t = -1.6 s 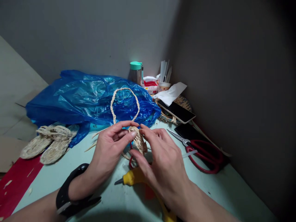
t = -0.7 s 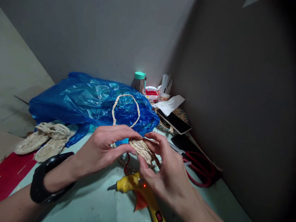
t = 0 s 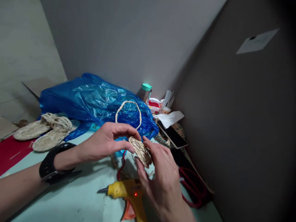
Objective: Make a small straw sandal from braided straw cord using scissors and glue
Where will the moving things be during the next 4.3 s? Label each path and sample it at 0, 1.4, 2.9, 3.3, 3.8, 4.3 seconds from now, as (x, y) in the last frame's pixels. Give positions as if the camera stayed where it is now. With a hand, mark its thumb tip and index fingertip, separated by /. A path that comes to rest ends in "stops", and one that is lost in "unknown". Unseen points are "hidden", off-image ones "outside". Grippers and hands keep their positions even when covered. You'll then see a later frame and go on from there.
coiled straw sandal sole: (140, 152) (148, 155) (146, 155) (146, 157) (143, 158) (138, 161)
left hand: (136, 146)/(140, 139) (138, 132)/(134, 141) (133, 133)/(128, 141) (131, 126)/(111, 141) (143, 148)/(151, 138) (139, 151)/(143, 152)
right hand: (139, 158)/(144, 141) (151, 164)/(154, 146) (152, 159)/(138, 155) (154, 157)/(138, 156) (152, 157)/(132, 154) (144, 162)/(127, 157)

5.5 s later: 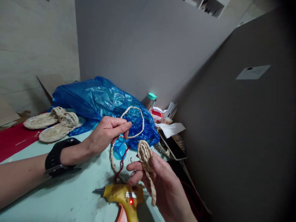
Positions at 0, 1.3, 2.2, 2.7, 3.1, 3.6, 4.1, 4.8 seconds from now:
coiled straw sandal sole: (145, 156) (147, 154) (127, 170) (112, 180) (113, 180) (113, 184) (108, 187) (103, 176)
left hand: (133, 124)/(125, 140) (130, 125)/(121, 138) (124, 134)/(130, 133) (99, 144)/(94, 167) (100, 150)/(108, 146) (94, 154)/(93, 178) (107, 185)/(110, 173) (101, 174)/(103, 168)
right hand: (152, 153)/(140, 156) (152, 154)/(142, 152) (132, 179)/(136, 160) (118, 189)/(116, 170) (118, 190)/(116, 170) (118, 191)/(118, 171) (118, 194)/(115, 169) (132, 186)/(121, 172)

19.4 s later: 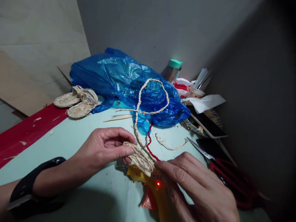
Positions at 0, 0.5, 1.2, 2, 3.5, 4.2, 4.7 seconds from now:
coiled straw sandal sole: (139, 158) (138, 154) (138, 149) (136, 156) (135, 152) (134, 155) (135, 158)
left hand: (137, 149)/(136, 144) (136, 146)/(134, 142) (127, 132)/(136, 132) (128, 157)/(137, 149) (130, 151)/(139, 145) (130, 153)/(140, 148) (131, 159)/(146, 155)
right hand: (167, 178)/(156, 172) (147, 164)/(147, 148) (149, 154)/(143, 146) (146, 161)/(141, 152) (148, 165)/(149, 145) (148, 161)/(146, 156) (145, 164)/(142, 157)

